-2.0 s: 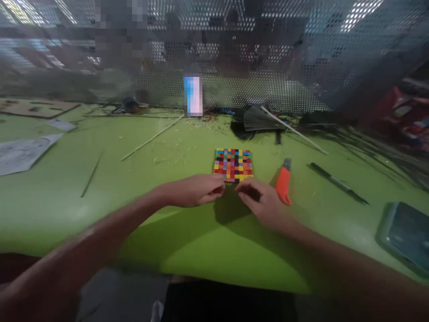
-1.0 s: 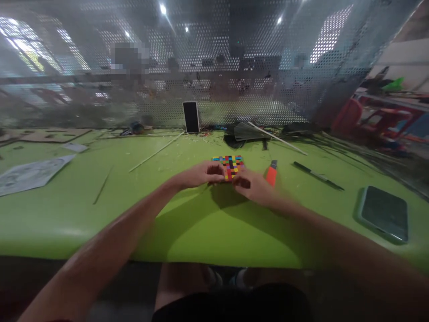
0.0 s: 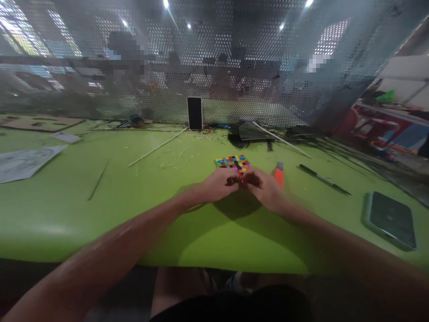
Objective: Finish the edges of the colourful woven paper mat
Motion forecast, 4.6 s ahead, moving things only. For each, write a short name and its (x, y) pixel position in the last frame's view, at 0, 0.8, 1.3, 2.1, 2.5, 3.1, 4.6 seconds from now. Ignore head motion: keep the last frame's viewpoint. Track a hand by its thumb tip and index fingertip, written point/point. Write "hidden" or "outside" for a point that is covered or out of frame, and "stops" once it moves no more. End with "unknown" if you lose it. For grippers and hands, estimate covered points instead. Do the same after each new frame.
orange utility knife: (279, 177) (279, 177) (279, 177) (279, 177) (279, 177) (279, 177) (289, 173)
left hand: (237, 185)/(238, 188) (237, 186)/(238, 187) (243, 182)/(242, 183) (243, 183)/(242, 183) (245, 185)/(244, 186) (245, 183)/(243, 184) (243, 178)/(239, 177)
right hand: (244, 184)/(243, 181) (245, 187)/(242, 182) (245, 183)/(245, 182) (246, 182)/(247, 184) (248, 187)/(249, 185) (248, 181)/(252, 183) (279, 165)/(283, 158)

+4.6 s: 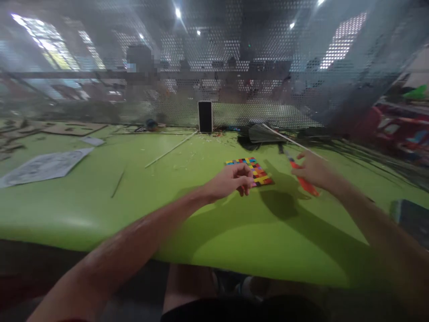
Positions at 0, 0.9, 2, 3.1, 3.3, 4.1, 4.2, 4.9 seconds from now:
orange utility knife: (302, 177) (281, 195) (275, 208) (276, 207) (275, 206) (274, 205) (274, 205) (267, 182)
thin bamboo strip: hidden hidden hidden hidden hidden (292, 230) (293, 230) (279, 206)
left hand: (254, 181)/(250, 180) (267, 191)/(262, 193) (266, 208)/(266, 210) (269, 208)/(267, 210) (269, 208)/(267, 209) (270, 208)/(264, 210) (270, 208)/(264, 210) (242, 212)/(246, 214)
right hand: (290, 168)/(295, 162) (262, 193)/(273, 198) (254, 201)/(257, 207) (255, 200)/(256, 206) (254, 199)/(256, 207) (258, 201)/(259, 205) (259, 201)/(259, 205) (265, 184)/(264, 187)

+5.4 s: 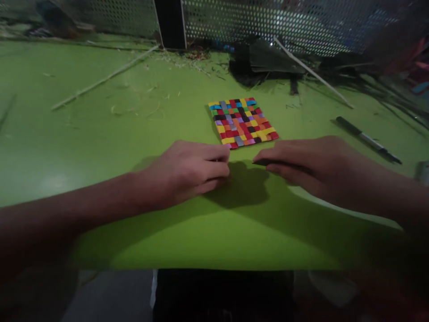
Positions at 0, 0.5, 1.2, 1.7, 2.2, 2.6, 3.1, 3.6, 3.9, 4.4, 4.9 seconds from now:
orange utility knife: (275, 164) (272, 169) (274, 164) (322, 175) (317, 176) (319, 176) (318, 176) (318, 176) (318, 176) (319, 176) (323, 183)
thin bamboo strip: (278, 177) (259, 172) (283, 182) (234, 179) (230, 180) stops
left hand: (226, 177)/(224, 182) (220, 177)/(230, 175) (229, 174)/(232, 173) (185, 143)/(185, 141) (205, 184)/(210, 182) (203, 185)/(212, 183) (200, 183)/(214, 183) (201, 184)/(215, 183) (201, 183)/(215, 183) (203, 184)/(216, 183) (206, 186)/(213, 184)
right hand: (271, 170)/(252, 162) (265, 172)/(256, 169) (267, 165)/(254, 162) (251, 172)/(244, 176) (246, 176)/(243, 182) (246, 177)/(242, 182) (248, 176)/(243, 180) (248, 177)/(243, 181) (248, 177)/(241, 180) (248, 176)/(243, 182) (249, 178)/(244, 186)

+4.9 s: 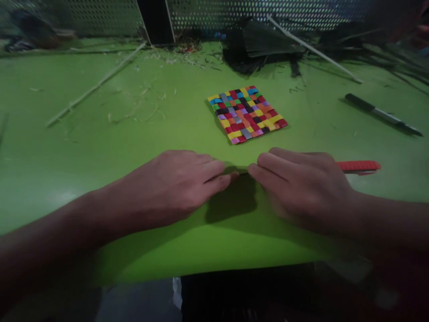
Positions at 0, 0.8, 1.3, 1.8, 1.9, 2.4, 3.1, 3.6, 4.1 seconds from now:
orange utility knife: (345, 167) (358, 172) (361, 174) (365, 177) (366, 177) (372, 176) (417, 140) stops
thin bamboo strip: (243, 174) (241, 174) (243, 175) (243, 176) (244, 176) (248, 176) hidden hidden (251, 149)
left hand: (220, 185)/(224, 182) (221, 183)/(229, 181) (223, 185)/(228, 183) (220, 184)/(229, 181) (219, 184)/(230, 181) (216, 178)/(235, 174) (242, 175)/(236, 166) (236, 172)/(237, 170) (234, 164)/(237, 166)
right hand: (265, 172)/(258, 181) (267, 175)/(260, 181) (268, 175)/(261, 180) (272, 176)/(264, 184) (273, 176)/(265, 185) (277, 168)/(267, 173) (271, 148)/(259, 147) (273, 147)/(263, 149) (269, 150)/(260, 152)

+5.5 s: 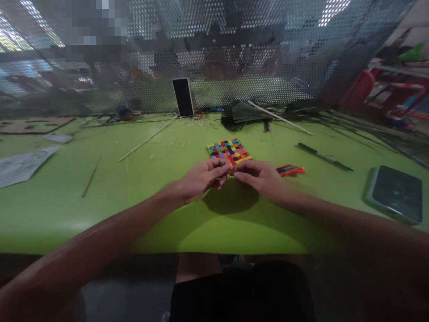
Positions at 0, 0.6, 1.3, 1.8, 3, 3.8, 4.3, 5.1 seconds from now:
thin bamboo strip: (232, 175) (259, 186) (241, 168) (240, 168) (239, 172) stops
left hand: (235, 166)/(230, 173) (242, 163)/(238, 166) (241, 165)/(238, 167) (242, 166)/(237, 170) (240, 168)/(238, 173) (239, 176)/(244, 172) (238, 175)/(240, 175) (237, 172)/(238, 175)
right hand: (234, 175)/(232, 176) (241, 170)/(240, 168) (238, 172)/(241, 172) (239, 172)/(240, 173) (240, 175)/(241, 174) (242, 173)/(244, 173) (242, 175)/(244, 176) (244, 177)/(247, 178)

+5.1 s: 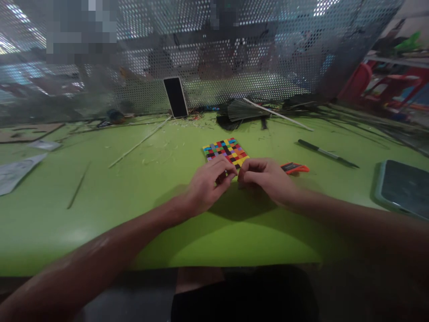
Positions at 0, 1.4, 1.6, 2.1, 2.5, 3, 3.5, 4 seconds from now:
left hand: (234, 174)/(235, 177) (242, 182)/(238, 184) (237, 175)/(237, 177) (232, 169)/(233, 172) (236, 174)/(237, 177) (235, 171)/(234, 175) (238, 177)/(234, 178) (237, 180)/(236, 180)
right hand: (241, 179)/(245, 180) (267, 149)/(270, 155) (243, 170)/(245, 173) (239, 170)/(238, 171) unknown

